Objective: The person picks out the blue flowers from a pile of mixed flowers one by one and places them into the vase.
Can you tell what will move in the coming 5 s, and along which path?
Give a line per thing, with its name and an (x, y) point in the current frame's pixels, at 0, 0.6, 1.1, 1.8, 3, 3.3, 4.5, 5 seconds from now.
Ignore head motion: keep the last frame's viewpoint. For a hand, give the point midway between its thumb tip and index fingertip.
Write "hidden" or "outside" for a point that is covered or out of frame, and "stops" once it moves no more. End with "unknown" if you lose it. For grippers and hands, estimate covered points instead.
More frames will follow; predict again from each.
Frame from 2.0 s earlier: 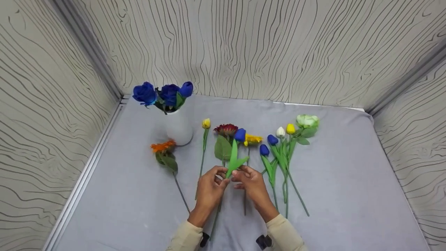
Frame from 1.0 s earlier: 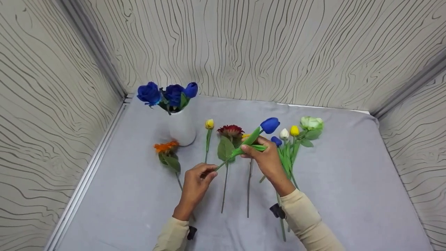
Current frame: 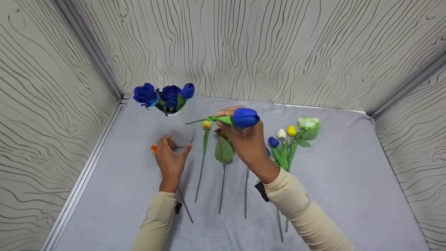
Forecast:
blue tulip: (229, 119) (213, 114) (205, 108) (185, 97) (182, 98) (182, 100) (179, 100) (179, 100)
left hand: (187, 147) (182, 134) (178, 126) (177, 125) (177, 126) (177, 126) (178, 129) (196, 159)
right hand: (221, 125) (207, 118) (202, 114) (190, 107) (188, 113) (188, 114) (205, 136) (234, 160)

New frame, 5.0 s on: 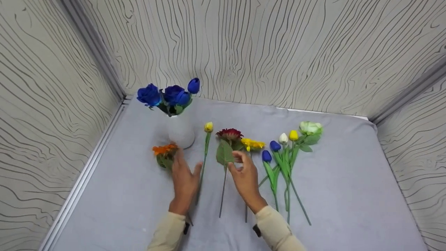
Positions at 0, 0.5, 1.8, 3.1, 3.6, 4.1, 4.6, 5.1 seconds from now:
blue tulip: (283, 165) (283, 165) (272, 156) (267, 116) (235, 108) (221, 105) (209, 105) (196, 103)
left hand: (197, 161) (232, 194) (264, 206) (201, 154) (184, 136) (181, 131) (181, 126) (180, 125)
right hand: (236, 163) (274, 178) (267, 176) (266, 122) (233, 113) (218, 110) (207, 110) (194, 109)

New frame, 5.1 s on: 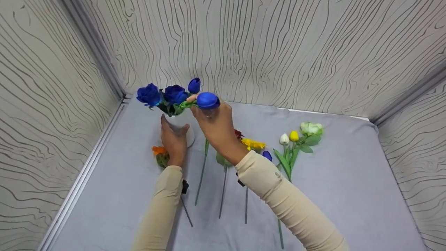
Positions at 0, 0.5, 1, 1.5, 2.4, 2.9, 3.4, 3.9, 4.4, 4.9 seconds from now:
blue tulip: (196, 104) (182, 103) (181, 99) (180, 105) (177, 109) stops
blue tulip: (268, 156) (268, 156) (268, 156) (268, 156) (268, 156) (268, 156) (268, 156) (268, 156) (277, 182) (281, 170)
left hand: (180, 125) (180, 125) (181, 124) (180, 126) (181, 125) (183, 133) (216, 170) (258, 212) (275, 221) (273, 210)
right hand: (194, 109) (186, 108) (190, 109) (189, 117) (191, 121) (209, 147) (243, 172) (278, 185) (277, 190) (280, 179)

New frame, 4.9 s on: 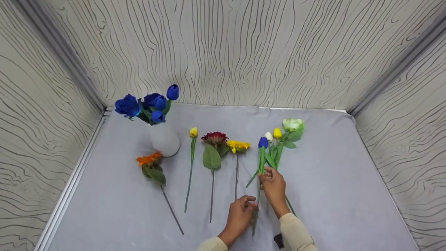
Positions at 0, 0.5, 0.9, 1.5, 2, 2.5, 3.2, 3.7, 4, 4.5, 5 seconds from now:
blue tulip: (261, 167) (249, 165) (238, 163) (226, 139) (212, 125) (199, 116) (190, 108) (167, 99) (163, 104) (158, 109) (158, 116)
left hand: (262, 207) (257, 202) (240, 192) (206, 171) (174, 153) (164, 135) (162, 130) stops
right hand: (266, 177) (264, 166) (256, 157) (243, 139) (222, 129) (208, 120) (197, 112) (179, 110) (175, 117) (173, 122) (171, 128)

